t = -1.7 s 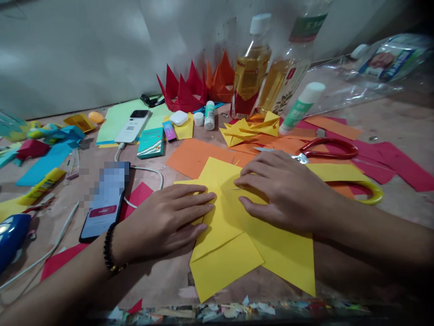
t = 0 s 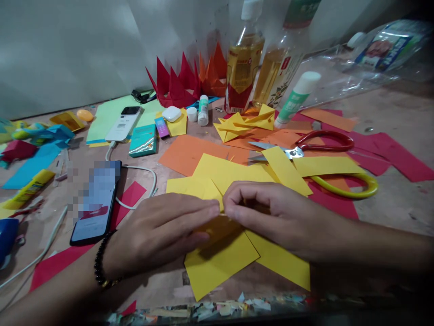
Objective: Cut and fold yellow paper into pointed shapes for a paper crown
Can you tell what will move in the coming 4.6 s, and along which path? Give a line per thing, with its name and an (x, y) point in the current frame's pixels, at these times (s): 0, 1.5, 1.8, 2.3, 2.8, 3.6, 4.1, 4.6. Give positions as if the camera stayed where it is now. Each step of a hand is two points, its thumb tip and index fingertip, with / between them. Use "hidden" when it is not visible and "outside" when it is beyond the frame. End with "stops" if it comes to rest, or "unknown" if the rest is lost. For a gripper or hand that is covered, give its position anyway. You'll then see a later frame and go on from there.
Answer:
folded yellow paper: (218, 248) (210, 225) (216, 234) (216, 231) (217, 233) (210, 217) (210, 214) (211, 213)
wooden toothpick: (224, 215) (217, 262) hidden hidden hidden (217, 240) (218, 250) (219, 259)
left hand: (203, 236)/(219, 218) (221, 283)/(212, 250) (211, 248)/(215, 224) (206, 229)/(215, 215) (206, 227)/(214, 215) (207, 248)/(212, 238) (213, 253)/(211, 254) (216, 262)/(218, 257)
right hand: (221, 216)/(227, 223) (219, 266)/(223, 263) (255, 296)/(271, 308) (254, 277)/(264, 295) (247, 279)/(261, 298) (217, 245)/(224, 243) (220, 246)/(222, 253) (224, 254)/(224, 265)

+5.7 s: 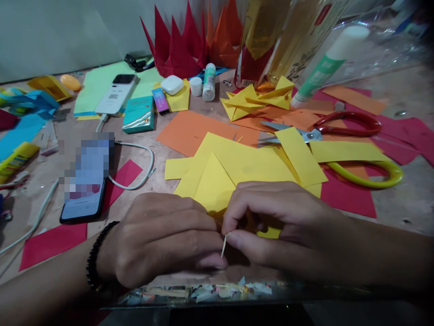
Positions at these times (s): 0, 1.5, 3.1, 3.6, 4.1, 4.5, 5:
folded yellow paper: (217, 196) (211, 212) (208, 213) (209, 210) (211, 211) (210, 212) (214, 197)
right hand: (228, 236)/(231, 242) (231, 225)/(227, 219) (229, 225)/(225, 221) (227, 225)/(225, 223) (233, 225)/(229, 223) (233, 226)/(231, 225) (233, 200)/(216, 178)

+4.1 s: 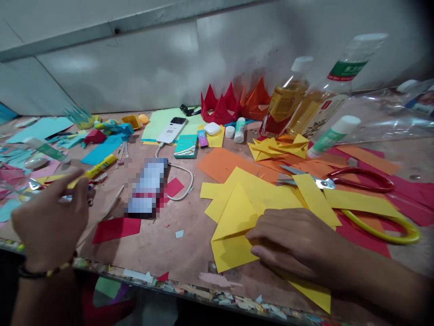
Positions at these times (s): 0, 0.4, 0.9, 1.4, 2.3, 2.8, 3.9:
folded yellow paper: (237, 230) (236, 230) (239, 220) (243, 230) (239, 240) (235, 235) (238, 225)
left hand: (95, 193)/(83, 171) (161, 202)/(168, 197) (228, 212)/(227, 207) (233, 225)/(234, 192) (230, 223)/(245, 217) (233, 220)/(244, 219) (238, 209)/(233, 223)
right hand: (255, 244)/(251, 243) (255, 245)/(252, 246) (255, 225)/(243, 204) (255, 224)/(251, 218) (258, 212)/(257, 207) (257, 223)/(253, 213) (256, 211)/(273, 232)

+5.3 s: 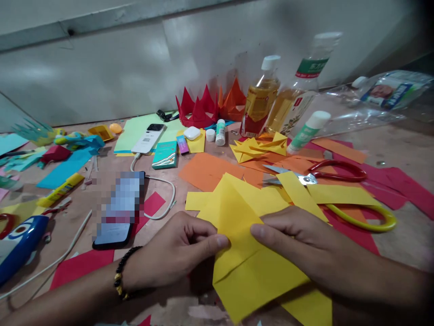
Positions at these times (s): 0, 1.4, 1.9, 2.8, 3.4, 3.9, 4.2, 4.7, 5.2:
folded yellow paper: (243, 254) (240, 241) (233, 214) (245, 246) (242, 233) (238, 233) (237, 232) (239, 228) (241, 228)
left hand: (235, 243)/(201, 266) (244, 263)/(215, 273) (227, 246)/(232, 233) (230, 273)/(233, 266) (230, 256)/(228, 259) (228, 248)/(212, 253) (223, 242)/(216, 231) (234, 260)/(239, 255) (227, 248)/(236, 248)
right hand: (243, 234)/(275, 262) (270, 244)/(252, 244) (250, 221)/(255, 221) (270, 288)/(262, 265) (256, 252)/(270, 258) (254, 241)/(276, 247) (255, 243)/(279, 247) (250, 250)/(254, 252) (253, 239)/(254, 244)

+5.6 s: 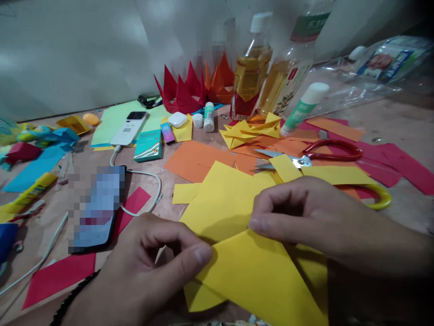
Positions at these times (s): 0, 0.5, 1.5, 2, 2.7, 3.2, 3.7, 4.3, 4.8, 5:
folded yellow paper: (251, 276) (248, 247) (224, 290) (229, 294) (222, 262) (234, 259) (234, 251) (244, 220) (247, 305) (247, 295)
left hand: (212, 244)/(209, 274) (207, 218)/(198, 258) (220, 251)/(200, 283) (219, 253)/(201, 286) (215, 227)/(207, 251) (222, 243)/(207, 267) (218, 233)/(210, 264) (216, 219)/(202, 263) (248, 313)/(187, 323) (248, 293)/(192, 313)
right hand: (241, 232)/(264, 242) (244, 212)/(258, 215) (229, 260)/(246, 271) (227, 264)/(259, 286) (230, 246)/(258, 266) (228, 250)/(265, 260) (229, 242)/(275, 245) (241, 204)/(285, 215) (232, 298)/(229, 284) (230, 295)/(246, 290)

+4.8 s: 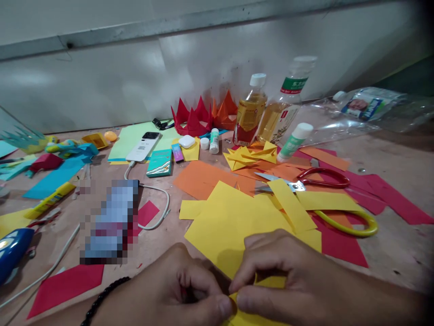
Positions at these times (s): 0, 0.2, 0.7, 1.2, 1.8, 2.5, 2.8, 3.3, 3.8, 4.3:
folded yellow paper: (248, 315) (248, 308) (250, 243) (225, 217) (226, 214) (237, 235) (226, 214) (233, 274) (251, 289) (244, 295)
left hand: (249, 320)/outside (249, 302)/(198, 323) (205, 231)/(195, 279) (222, 247)/(220, 250) (220, 244)/(214, 266) (238, 281)/(214, 310) (226, 263)/(216, 281) (229, 298)/(217, 298) (228, 266)/(198, 295) (224, 258)/(214, 283)
right hand: (234, 308)/(231, 299) (233, 307)/(246, 307) (261, 195)/(258, 195) (237, 232)/(251, 249) (243, 226)/(266, 242) (231, 275)/(226, 273) (245, 222)/(265, 241) (266, 281)/(258, 289) (236, 260)/(243, 270) (230, 264)/(255, 278)

